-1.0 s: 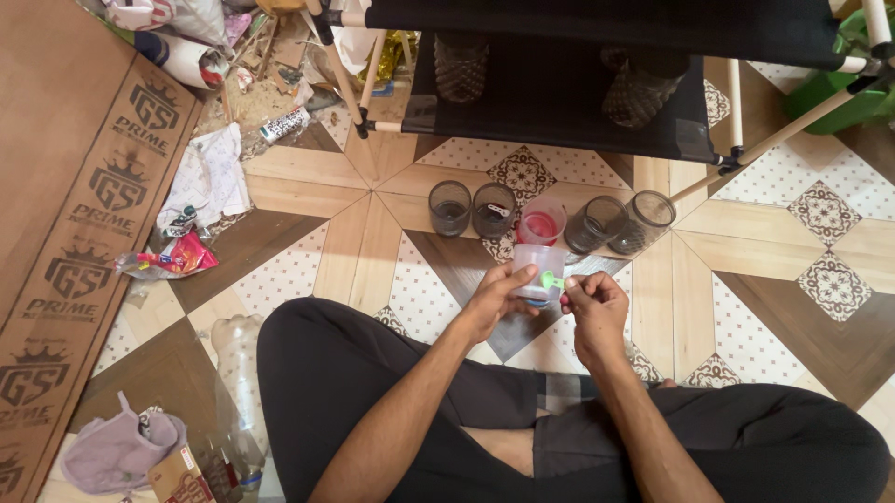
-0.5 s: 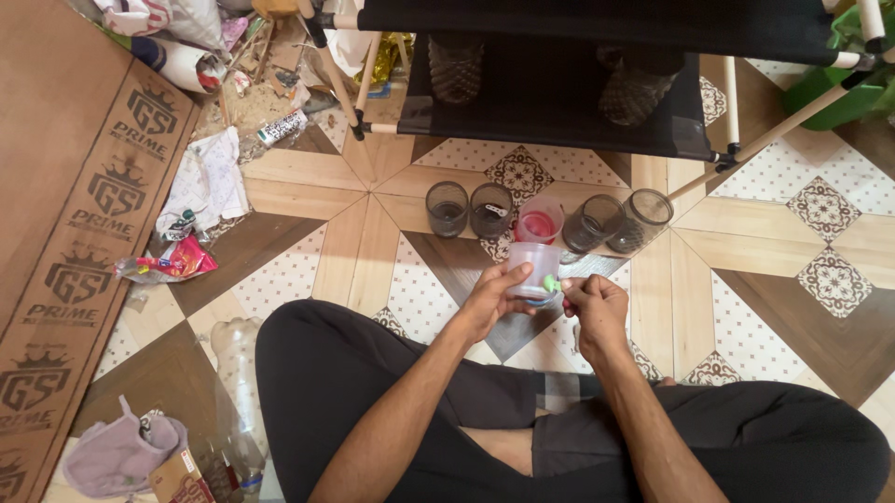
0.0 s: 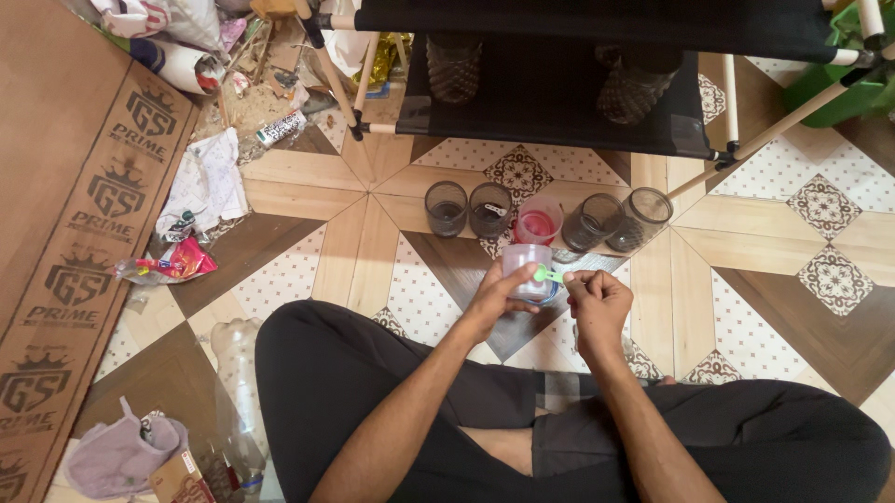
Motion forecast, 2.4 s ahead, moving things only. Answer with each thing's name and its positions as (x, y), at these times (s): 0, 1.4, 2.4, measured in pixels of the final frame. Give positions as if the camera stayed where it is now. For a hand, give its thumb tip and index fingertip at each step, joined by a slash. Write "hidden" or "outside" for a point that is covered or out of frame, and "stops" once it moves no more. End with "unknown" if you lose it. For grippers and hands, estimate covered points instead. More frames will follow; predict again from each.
small green plastic clip: (547, 275) (569, 273) (543, 272)
left hand: (529, 265)/(529, 256) (537, 260)/(530, 253) (545, 251)/(529, 252)
right hand: (568, 276)/(591, 302) (551, 266)/(550, 287) (563, 271)/(564, 287)

